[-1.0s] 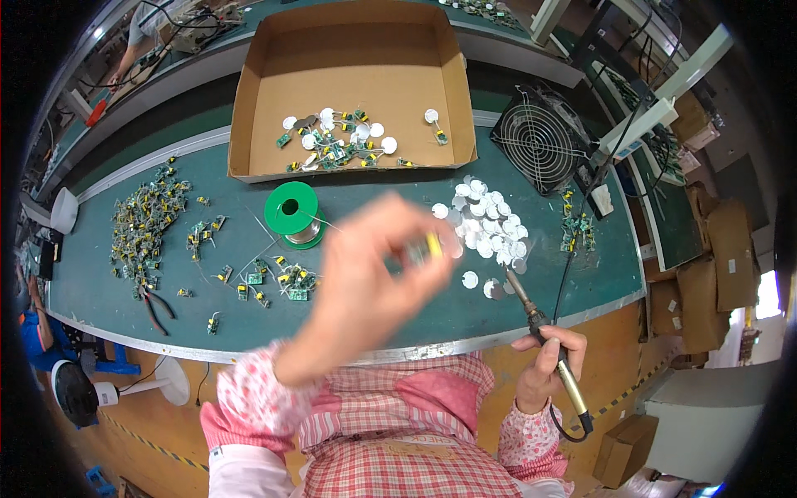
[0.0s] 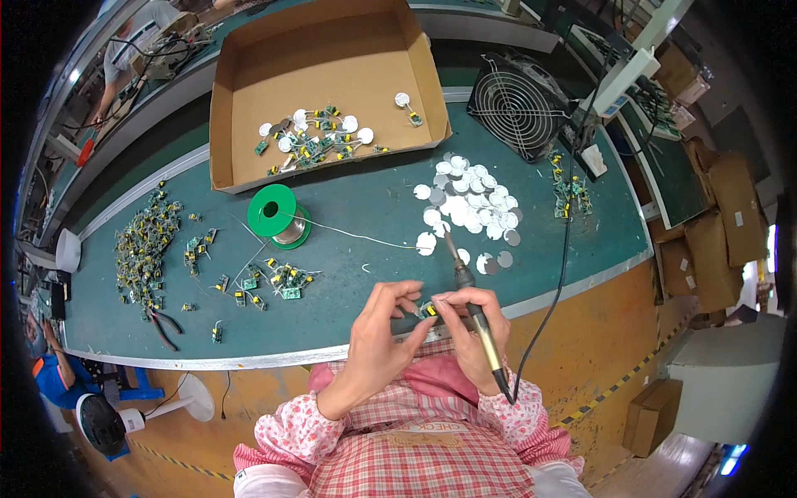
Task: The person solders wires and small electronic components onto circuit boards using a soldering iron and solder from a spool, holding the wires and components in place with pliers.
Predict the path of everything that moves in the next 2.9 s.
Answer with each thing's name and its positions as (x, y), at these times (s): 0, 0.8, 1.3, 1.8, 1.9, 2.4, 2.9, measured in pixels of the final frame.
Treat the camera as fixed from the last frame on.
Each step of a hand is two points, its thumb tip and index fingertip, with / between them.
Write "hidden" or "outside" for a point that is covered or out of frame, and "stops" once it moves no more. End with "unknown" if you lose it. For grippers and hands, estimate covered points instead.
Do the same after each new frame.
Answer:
soldering iron: (474, 309) (505, 309) (470, 308) (492, 317) (490, 314) (487, 258) (503, 293)
small green circuit board with yellow component and wires: (426, 310) (443, 302) (439, 311) (445, 325) hidden hidden hidden
white round LED disc: (463, 256) (463, 256) (463, 256) (463, 256) (463, 256) (460, 256) (455, 294)
left hand: (427, 319)/(418, 288) (442, 314)/(436, 281) (419, 318)/(422, 283) (448, 333)/(447, 304) (446, 323)/(448, 309) (424, 293)/(424, 291) (441, 294)/(437, 292)
right hand: (440, 306)/(453, 296) (470, 306)/(486, 297) (449, 317)/(458, 291) (456, 319)/(473, 303) (458, 317)/(474, 306) (465, 262)/(472, 248) (463, 293)/(482, 282)

